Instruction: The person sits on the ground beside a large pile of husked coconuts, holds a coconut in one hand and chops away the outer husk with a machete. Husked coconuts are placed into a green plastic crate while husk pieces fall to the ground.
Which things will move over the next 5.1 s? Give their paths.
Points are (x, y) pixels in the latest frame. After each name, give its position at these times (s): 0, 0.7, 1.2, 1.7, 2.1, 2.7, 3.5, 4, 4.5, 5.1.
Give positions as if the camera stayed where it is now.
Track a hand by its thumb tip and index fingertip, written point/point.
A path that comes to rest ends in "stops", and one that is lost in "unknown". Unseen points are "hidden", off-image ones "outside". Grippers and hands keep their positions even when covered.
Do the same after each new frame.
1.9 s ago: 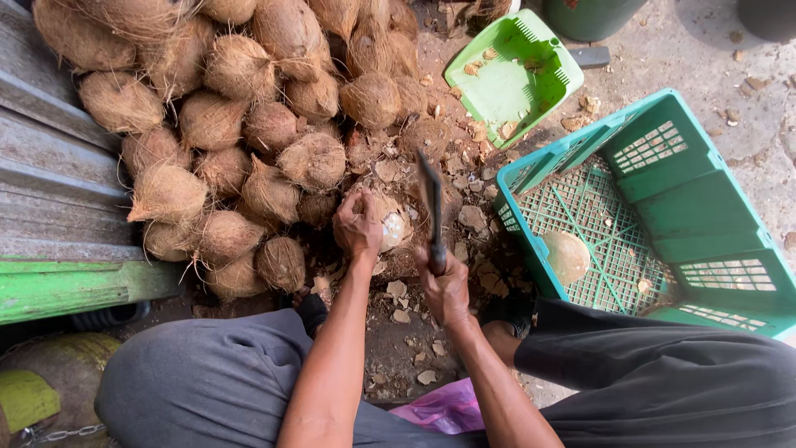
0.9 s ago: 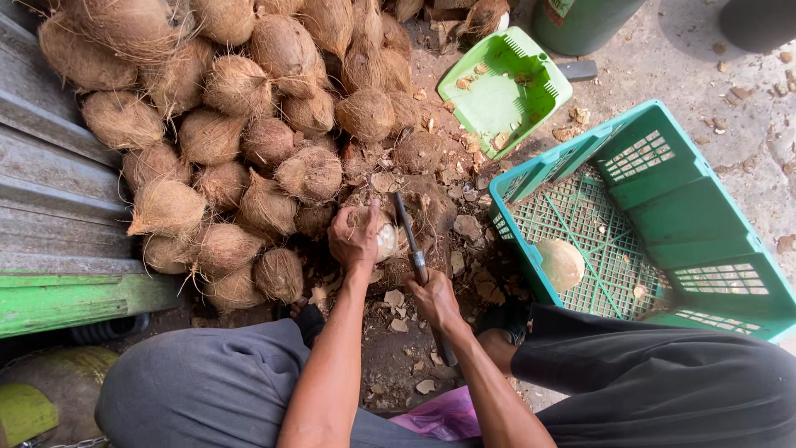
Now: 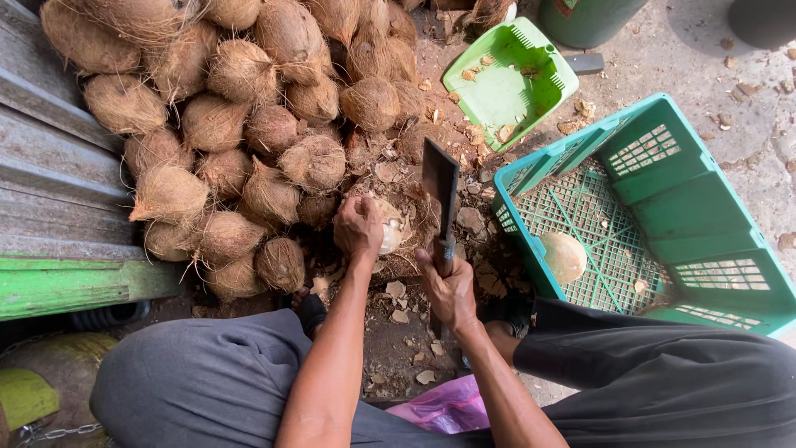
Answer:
machete with dark blade: (443, 219) (425, 225) (418, 241) (419, 242) (436, 226) (419, 244) (414, 248) (428, 236) (441, 222) (434, 227)
left hand: (365, 200)/(367, 211) (368, 201)/(366, 214) (367, 195)/(365, 206) (366, 200)/(364, 213) (364, 204)/(368, 214) (366, 200)/(367, 209) (364, 203)/(365, 213) (358, 210)/(358, 216) (363, 212)/(358, 217) (387, 208)/(362, 204)
right hand: (421, 257)/(429, 279) (411, 260)/(426, 282) (416, 273)/(418, 285) (415, 275)/(428, 288) (423, 262)/(432, 275) (410, 277)/(422, 293) (412, 282)/(417, 294) (418, 269)/(417, 272) (421, 259)/(432, 281) (415, 256)/(428, 273)

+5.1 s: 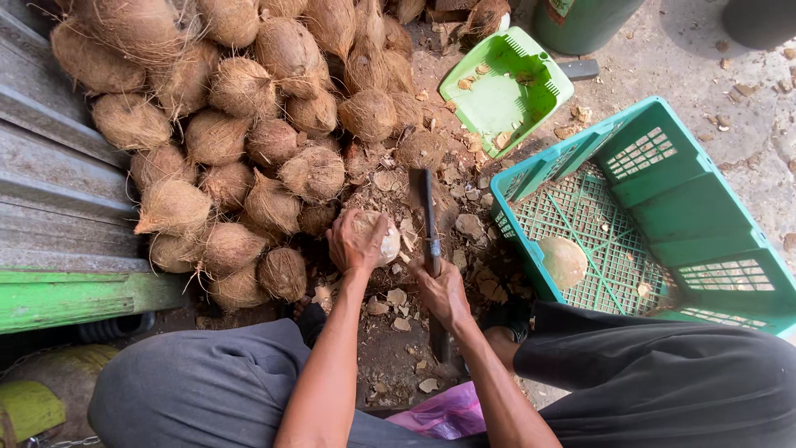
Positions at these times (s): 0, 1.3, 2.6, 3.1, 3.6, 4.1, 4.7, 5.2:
machete with dark blade: (432, 234) (423, 248) (421, 251) (420, 244) (431, 229) (425, 238) (419, 256) (415, 243)
left hand: (385, 216)/(361, 213) (369, 217)/(349, 217) (371, 209)/(364, 220) (371, 214)/(365, 216) (368, 213)/(364, 218) (364, 220)/(361, 223) (373, 219)/(359, 222) (376, 212)/(346, 216)
right hand: (413, 263)/(428, 280) (423, 281)/(426, 288) (412, 279)/(436, 298) (414, 278)/(419, 290) (420, 269)/(433, 290) (417, 267)/(427, 289) (410, 286)/(425, 301) (411, 275)/(425, 295)

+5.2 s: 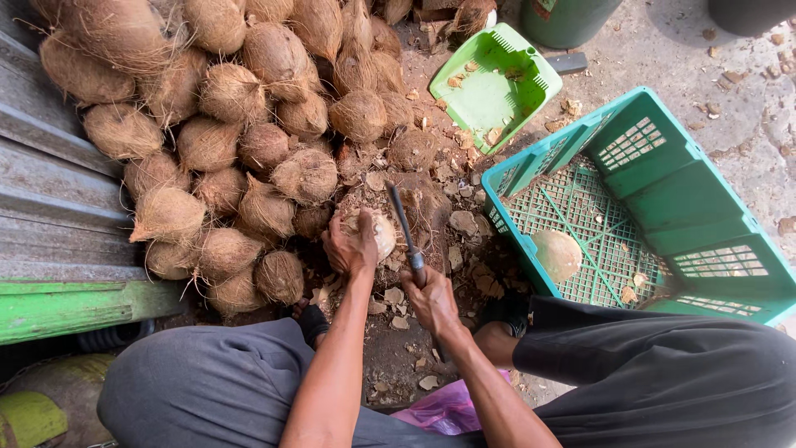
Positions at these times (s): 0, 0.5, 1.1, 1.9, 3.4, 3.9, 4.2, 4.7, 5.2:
partly shelled coconut: (371, 234) (370, 236) (367, 238) (355, 243) (368, 236) stops
machete with dark blade: (409, 241) (416, 235) (423, 249) (437, 220) (415, 239) (403, 243) (401, 246) (414, 244) (422, 226)
left hand: (370, 212)/(340, 217) (371, 218)/(340, 220) (375, 219)/(353, 211) (348, 228)/(336, 214) (349, 208)/(356, 223) (349, 209)/(356, 224) (351, 202)/(352, 218) (347, 208)/(353, 225) (350, 211)/(353, 226)
right hand: (407, 273)/(421, 292) (409, 272)/(424, 290) (424, 283)/(440, 293) (437, 247)/(444, 263) (402, 266)/(412, 282) (397, 276)/(413, 293) (395, 273)/(410, 292) (405, 270)/(404, 276) (404, 265)/(414, 286)

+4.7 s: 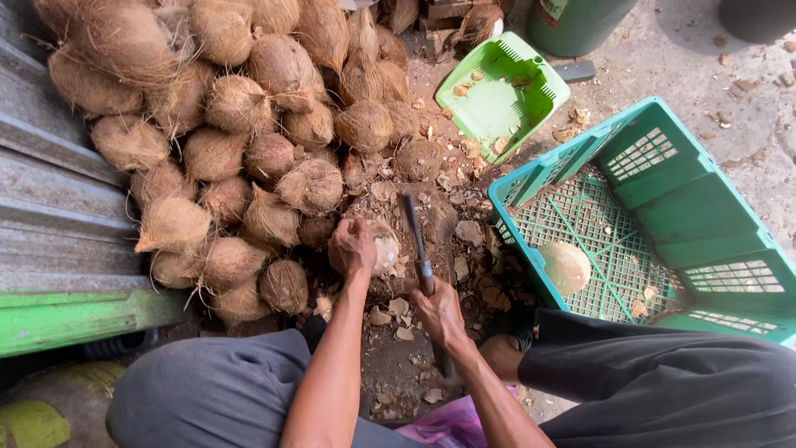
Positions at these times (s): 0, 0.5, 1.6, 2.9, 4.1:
machete with dark blade: (420, 254) (428, 236) (431, 242) (409, 243) (415, 257)
left hand: (354, 216)/(360, 233) (357, 219)/(359, 235) (367, 221)/(361, 220) stops
right hand: (411, 280)/(410, 286) (411, 275)/(420, 297) (415, 271)/(428, 286) (410, 277)/(424, 295) (411, 291)/(421, 307)

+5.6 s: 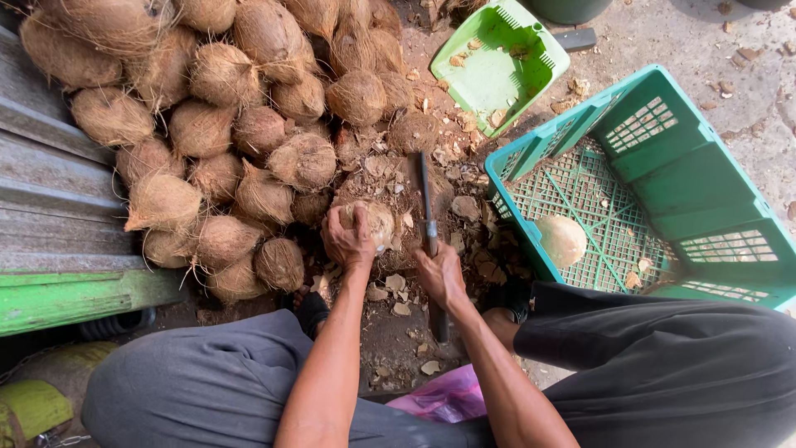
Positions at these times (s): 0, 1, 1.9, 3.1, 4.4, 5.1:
machete with dark blade: (429, 218) (412, 222) (407, 224) (402, 216) (410, 235) (436, 204)
left hand: (361, 204)/(346, 209) (346, 191)/(356, 206) (347, 185)/(357, 202) (346, 187)/(352, 209) (359, 189)/(357, 199) (359, 189)/(362, 208)
right hand: (415, 246)/(422, 261) (403, 249)/(419, 269) (398, 256)/(415, 272) (400, 247)/(416, 268) (403, 264)/(406, 274) (415, 243)/(425, 268)

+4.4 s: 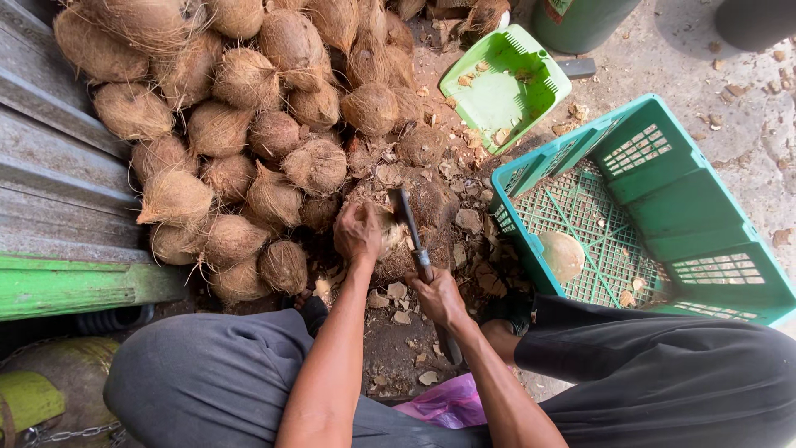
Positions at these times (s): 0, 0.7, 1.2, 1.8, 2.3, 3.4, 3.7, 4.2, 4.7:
machete with dark blade: (415, 245) (442, 216) (413, 245) (417, 237) (423, 231) (421, 235) (419, 248) (409, 249) (419, 249)
left hand: (367, 199)/(363, 209) (367, 199)/(367, 218) (363, 205)/(366, 214) (365, 207)/(365, 216) (358, 207)/(360, 216) (367, 214)/(355, 224) (365, 217)/(346, 224) (366, 218)/(348, 225) (372, 211)/(339, 221)
right hand: (407, 273)/(410, 283) (421, 253)/(429, 279) (412, 275)/(418, 289) (411, 266)/(421, 281) (417, 266)/(414, 270) (416, 267)/(425, 284) (412, 274)/(422, 289) (411, 278)/(418, 294) (423, 278)/(427, 288)

